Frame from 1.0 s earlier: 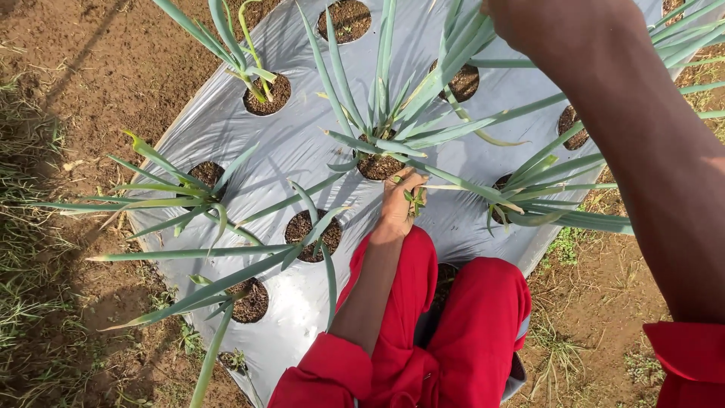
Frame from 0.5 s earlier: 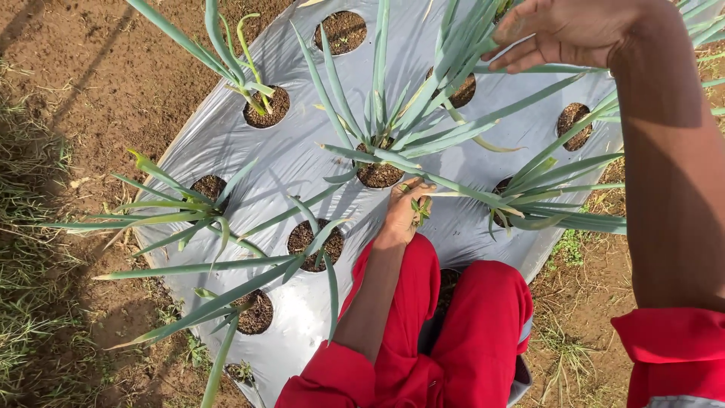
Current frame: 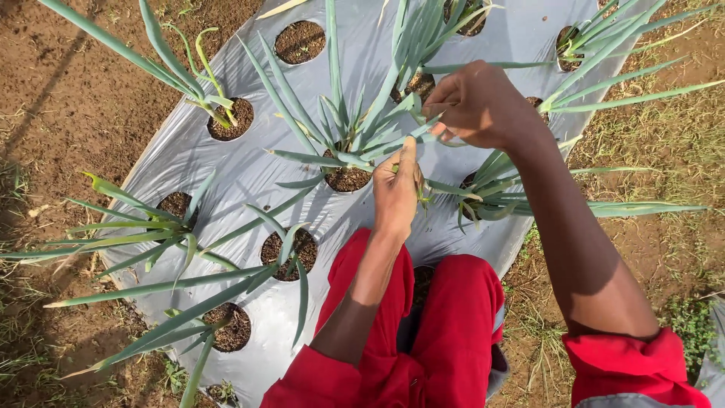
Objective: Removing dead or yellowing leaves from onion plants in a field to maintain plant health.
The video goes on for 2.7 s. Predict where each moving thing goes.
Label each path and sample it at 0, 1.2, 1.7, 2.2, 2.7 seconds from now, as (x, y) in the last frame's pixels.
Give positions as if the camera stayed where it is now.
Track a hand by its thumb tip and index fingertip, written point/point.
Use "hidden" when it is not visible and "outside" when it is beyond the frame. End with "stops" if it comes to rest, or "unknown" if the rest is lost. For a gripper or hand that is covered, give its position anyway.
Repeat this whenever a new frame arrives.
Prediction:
bunch of yellow-green onion leaf scraps: (424, 193) (418, 184) (428, 195) (433, 249) hidden
left hand: (409, 141)/(416, 187) (417, 150)/(411, 147) (420, 146)/(425, 148) (439, 217)/(443, 219) (580, 256)/(577, 266)
right hand: (441, 119)/(425, 115) (433, 145)/(426, 156) (436, 145)/(424, 153) (444, 231)/(444, 215) (621, 281)/(618, 272)

